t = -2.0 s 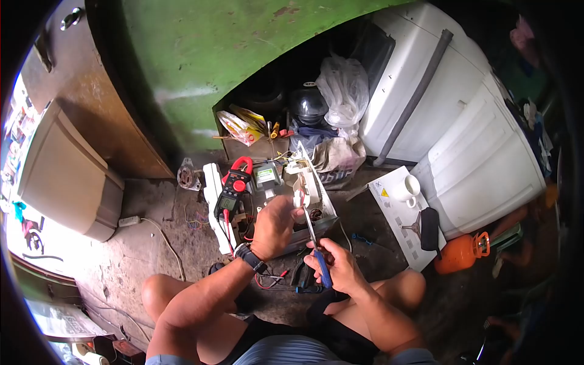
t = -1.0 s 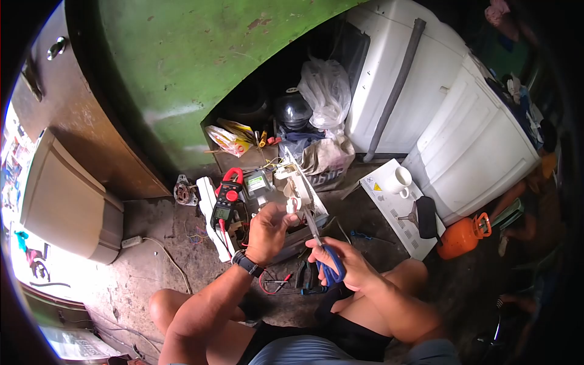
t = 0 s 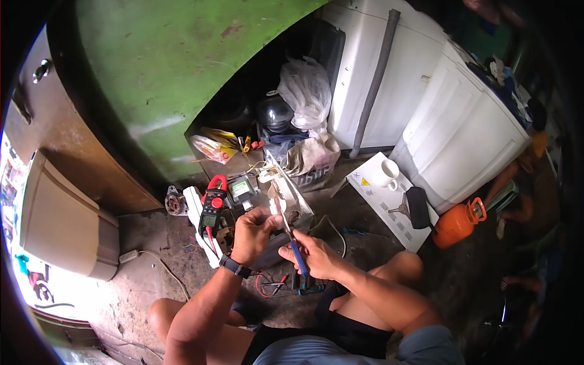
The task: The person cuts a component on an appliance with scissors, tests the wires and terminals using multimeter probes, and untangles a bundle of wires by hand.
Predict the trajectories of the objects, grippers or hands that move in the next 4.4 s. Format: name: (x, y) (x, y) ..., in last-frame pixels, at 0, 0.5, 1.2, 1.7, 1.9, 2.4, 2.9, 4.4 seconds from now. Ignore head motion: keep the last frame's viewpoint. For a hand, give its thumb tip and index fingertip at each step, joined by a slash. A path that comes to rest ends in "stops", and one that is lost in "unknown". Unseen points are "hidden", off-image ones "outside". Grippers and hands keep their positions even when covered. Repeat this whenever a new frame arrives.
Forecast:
blue-handled scissors: (293, 242) (306, 234) (322, 265) (328, 274) (328, 273) (327, 270) (315, 275) (310, 272)
left hand: (279, 217)/(279, 217) (276, 215)/(273, 208) (253, 202)/(257, 202) (137, 229)/(140, 225) (162, 265)/(164, 262) (187, 281)/(182, 271) (157, 257)/(163, 242) (283, 213)/(278, 199)
right hand: (280, 251)/(289, 246) (307, 232)/(285, 231) (312, 260)/(326, 251) (325, 277)/(331, 263) (328, 278)/(332, 265) (329, 278)/(336, 264) (313, 276)/(318, 272) (280, 198)/(281, 192)

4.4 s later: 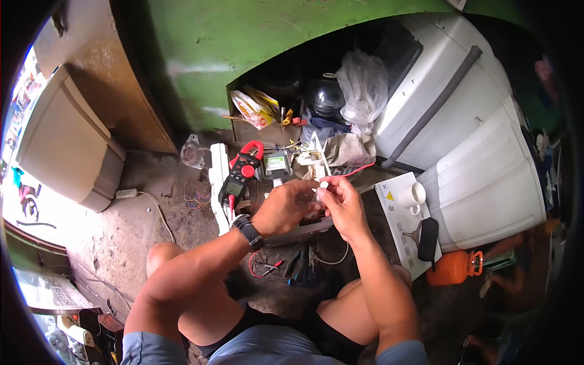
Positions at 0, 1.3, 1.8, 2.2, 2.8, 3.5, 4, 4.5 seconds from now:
left hand: (316, 205)/(315, 188) (318, 204)/(316, 202) (316, 203)/(314, 202) (316, 203)/(313, 204) (316, 203)/(311, 198) (320, 201)/(316, 203) (320, 202)/(317, 205) (319, 201)/(313, 201)

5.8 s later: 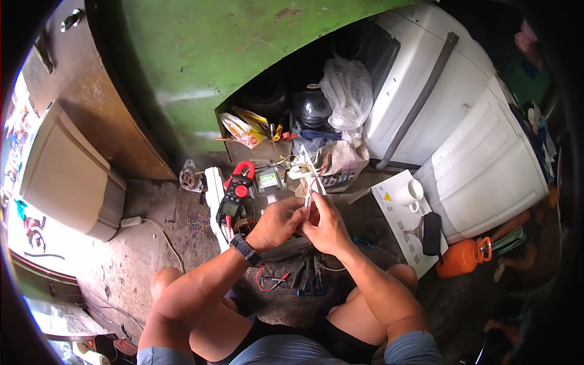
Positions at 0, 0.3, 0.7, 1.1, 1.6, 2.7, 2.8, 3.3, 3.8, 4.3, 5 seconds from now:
white plastic switch assembly with red wires: (308, 201) (307, 199) (310, 203) (310, 203) (310, 203) (312, 199) (312, 199) (312, 200) (315, 205) (307, 196) (290, 217)
right hand: (302, 219)/(310, 191) (304, 219)/(309, 191) (306, 220)/(306, 200) (310, 218)/(309, 198) (311, 215)/(311, 193) (313, 212)/(315, 192) (314, 211)/(315, 192) (313, 211)/(317, 192) (316, 213)/(320, 190) (311, 200)/(315, 184) (284, 207)/(283, 205)

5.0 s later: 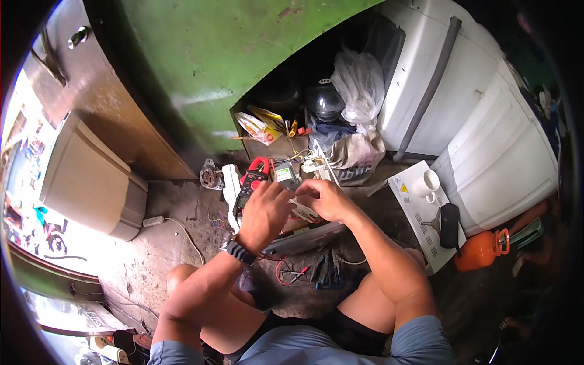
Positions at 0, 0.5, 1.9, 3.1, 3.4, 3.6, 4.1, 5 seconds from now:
red multimeter probe: (303, 272) (303, 272) (297, 275) (319, 287) (336, 283) (331, 285) (336, 273) (281, 213)
black multimeter probe: (297, 273) (297, 273) (298, 273) hidden hidden (342, 279) (343, 276) (352, 221)
left hand: (292, 206)/(291, 197) (292, 212)/(289, 207) (278, 257)/(269, 261) (321, 302)/(323, 274) (337, 298)/(344, 284) (334, 291)/(344, 286) (341, 309)/(336, 291) (276, 223)/(277, 219)
right hand: (297, 199)/(296, 197) (302, 196)/(298, 194) (307, 286)/(301, 270) (321, 294)/(323, 288) (321, 305)/(305, 283) (344, 297)/(327, 273) (329, 299)/(331, 288) (340, 229)/(344, 229)

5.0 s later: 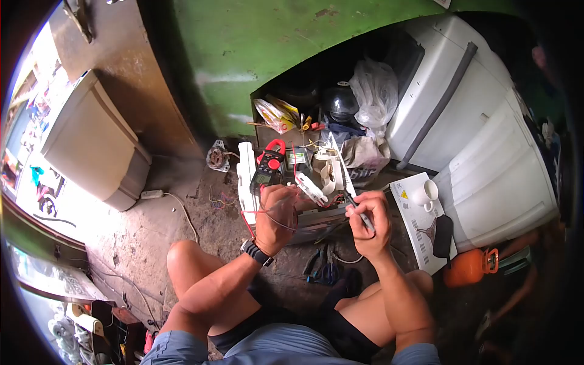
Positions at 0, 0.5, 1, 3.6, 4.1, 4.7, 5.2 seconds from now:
red multimeter probe: (290, 195) (299, 195) stops
black multimeter probe: (358, 210) (336, 203) (334, 208) stops
left hand: (291, 197)/(294, 193) (304, 205)/(304, 197) stops
right hand: (352, 209)/(356, 208) (328, 203)/(338, 198) (327, 207)/(334, 201) stops

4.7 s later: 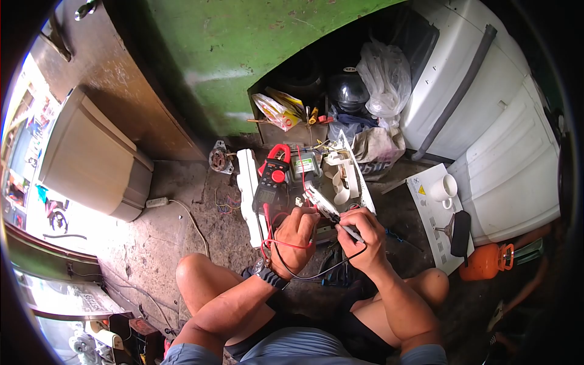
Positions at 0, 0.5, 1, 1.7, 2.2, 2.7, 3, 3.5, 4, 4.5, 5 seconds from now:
black multimeter probe: (347, 230) (347, 229) (347, 229) (348, 230) (348, 228) (355, 209) (350, 207) (355, 209) stops
right hand: (341, 227)/(345, 221) (341, 227)/(345, 221) (341, 227)/(345, 221) (341, 226)/(346, 221) (339, 226)/(345, 222) (340, 203)/(344, 195) (333, 208)/(335, 196) (337, 210)/(339, 199) (336, 213)/(340, 201) stops

